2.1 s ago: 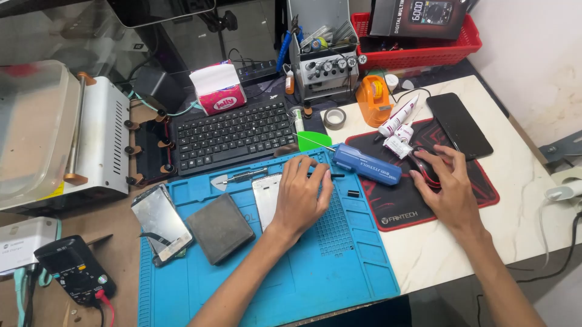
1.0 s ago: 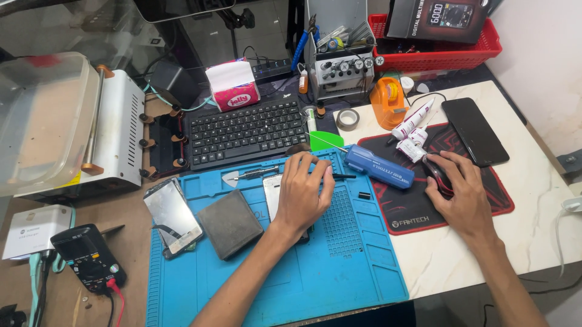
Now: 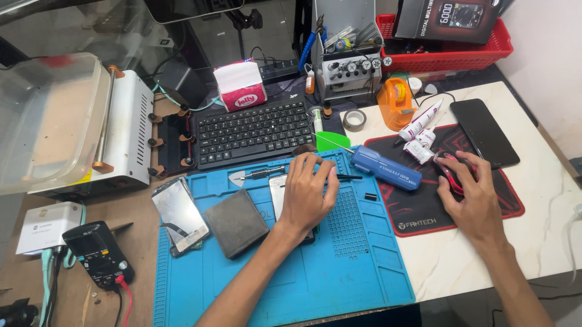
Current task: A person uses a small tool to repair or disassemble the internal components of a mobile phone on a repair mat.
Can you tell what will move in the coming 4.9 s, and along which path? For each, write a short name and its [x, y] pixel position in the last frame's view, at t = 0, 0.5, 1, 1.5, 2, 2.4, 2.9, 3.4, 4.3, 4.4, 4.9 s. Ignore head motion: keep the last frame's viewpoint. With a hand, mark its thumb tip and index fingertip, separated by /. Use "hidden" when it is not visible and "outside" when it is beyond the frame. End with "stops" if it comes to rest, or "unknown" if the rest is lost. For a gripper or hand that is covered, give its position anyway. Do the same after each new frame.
left hand: [333, 171]/[334, 168] [332, 170]/[332, 170] [338, 171]/[336, 160] [345, 178]/[340, 152] [344, 176]/[339, 151] [343, 176]/[338, 151] [342, 176]/[337, 150] [308, 157]/[306, 147] [290, 183]/[290, 169] [291, 184]/[291, 166] [294, 189]/[290, 173]
right hand: [443, 181]/[440, 161] [439, 182]/[439, 160] [440, 181]/[439, 159] [440, 182]/[440, 159] [434, 183]/[438, 160] [434, 183]/[437, 159] [439, 180]/[440, 158] [441, 175]/[448, 154] [312, 191]/[310, 182] [312, 190]/[308, 180] [367, 186]/[362, 178]

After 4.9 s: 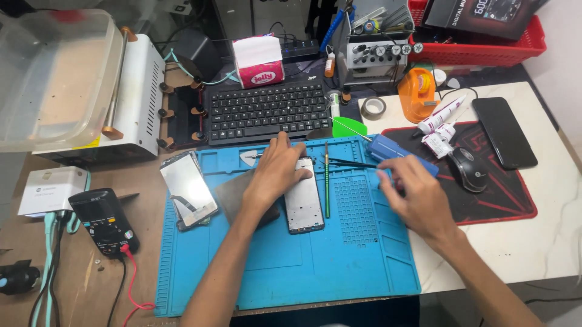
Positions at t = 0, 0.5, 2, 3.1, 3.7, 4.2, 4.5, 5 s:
phone body with exposed silver frame: [302, 195] [297, 179] [298, 156] [289, 154] [294, 156] [292, 157] [295, 158] [289, 158]
green-handled precision knife: [327, 182] [329, 183] [347, 196] [344, 201] [346, 201] [343, 199] [342, 198] [348, 197]
left hand: [306, 175]/[303, 158] [309, 159]/[301, 144] [258, 123]/[302, 117] [246, 125]/[291, 115] [252, 127]/[296, 118] [252, 127]/[298, 120] [255, 126]/[302, 121] [251, 119]/[294, 118]
right hand: [381, 177]/[378, 169] [330, 186]/[323, 177] [330, 181]/[331, 181] [325, 183]/[321, 176] [326, 181]/[323, 179] [323, 179]/[322, 178] [322, 177]/[321, 176] [326, 175]/[323, 171]

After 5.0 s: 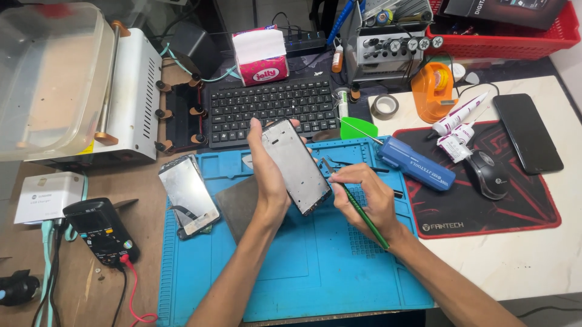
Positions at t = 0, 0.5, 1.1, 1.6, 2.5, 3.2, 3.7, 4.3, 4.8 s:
phone body with exposed silver frame: [295, 167] [295, 168] [297, 171] [298, 173] [291, 166] [321, 188] [343, 201] [341, 201] [338, 199]
green-handled precision knife: [357, 207] [353, 207] [349, 208] [349, 205] [352, 198] [345, 151] [373, 161] [369, 156] [366, 153]
left hand: [254, 123]/[300, 120] [298, 141]/[292, 128] [301, 146]/[303, 130] [303, 146]/[299, 134] [293, 138]/[281, 130] [343, 156]/[349, 150] [356, 179]/[372, 174] [355, 180]/[371, 174] [351, 177]/[367, 170]
right hand: [334, 182]/[331, 178] [328, 186]/[332, 183] [322, 188]/[327, 187] [323, 184]/[324, 183] [329, 179]/[328, 177] [356, 164]/[343, 147] [480, 164]/[487, 147] [467, 179]/[474, 154] [470, 177]/[476, 153]

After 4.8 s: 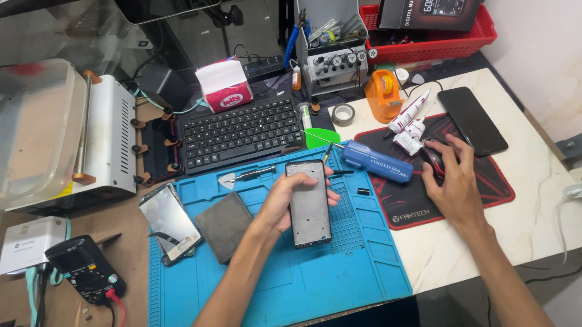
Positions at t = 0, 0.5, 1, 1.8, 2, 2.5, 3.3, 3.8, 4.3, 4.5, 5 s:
phone body with exposed silver frame: [308, 203] [305, 200] [304, 199] [302, 197] [299, 194] [289, 192] [280, 184] [305, 204] stops
green-handled precision knife: [326, 157] [320, 154] [319, 153] [314, 152] [310, 150] [309, 152] [352, 172] [448, 156] stops
left hand: [316, 181]/[331, 173] [309, 177]/[326, 168] [308, 176]/[325, 167] [303, 173]/[321, 163] [298, 169]/[317, 160] [298, 165]/[312, 156] [270, 156]/[289, 149] [301, 174]/[301, 169] [295, 167]/[292, 172] [298, 168]/[294, 170] [304, 163]/[299, 161]
right hand: [427, 166]/[427, 144] [426, 168]/[429, 145] [429, 168]/[431, 144] [430, 162]/[443, 132] [417, 147]/[426, 120] [313, 168]/[298, 151] [323, 152]/[319, 153] [422, 149]/[427, 142] [429, 154]/[428, 143] stops

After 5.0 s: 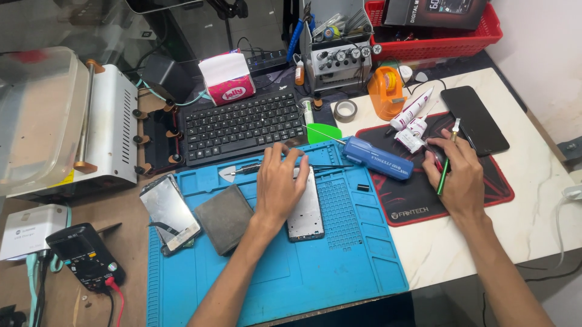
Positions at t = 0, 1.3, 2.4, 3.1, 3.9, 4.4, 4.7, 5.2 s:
green-handled precision knife: [448, 159] [275, 125] [262, 131] [261, 135] [265, 131] [263, 129] [260, 130] [250, 137]
left hand: [306, 159]/[301, 157] [199, 145]/[206, 130] [210, 151]/[216, 130] [209, 150]/[215, 129] [211, 150]/[216, 129] [213, 150]/[218, 129] [213, 150]/[219, 129] [221, 150]/[228, 149]
right hand: [429, 152]/[430, 142] [254, 106]/[248, 114] [242, 116]/[246, 127] [242, 122]/[246, 132] [248, 117]/[250, 127] [244, 121]/[251, 121] [243, 124]/[250, 123] [231, 138]/[241, 131]

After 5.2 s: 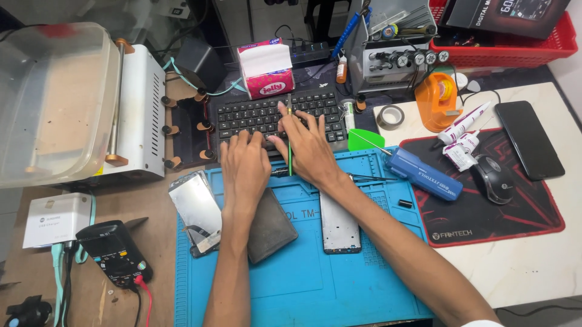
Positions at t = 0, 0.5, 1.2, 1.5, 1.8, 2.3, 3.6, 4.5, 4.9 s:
phone body with exposed silver frame: [339, 214] [339, 214] [339, 214] [336, 201] [317, 170] [305, 174] stops
green-handled precision knife: [290, 138] [310, 128] [362, 191] [383, 191] [373, 196] [383, 221] [359, 218] stops
left hand: [257, 149]/[263, 148] [293, 162]/[294, 158] [334, 203]/[318, 178] [335, 180]/[322, 170] [306, 141]/[294, 138] [289, 140]/[301, 139] [300, 152]/[292, 130] stops
right hand: [270, 138]/[280, 131] [288, 118]/[301, 116] [345, 171]/[342, 165] [366, 167]/[356, 163] [342, 176]/[340, 171] [366, 188]/[357, 173] [335, 195]/[341, 198] stops

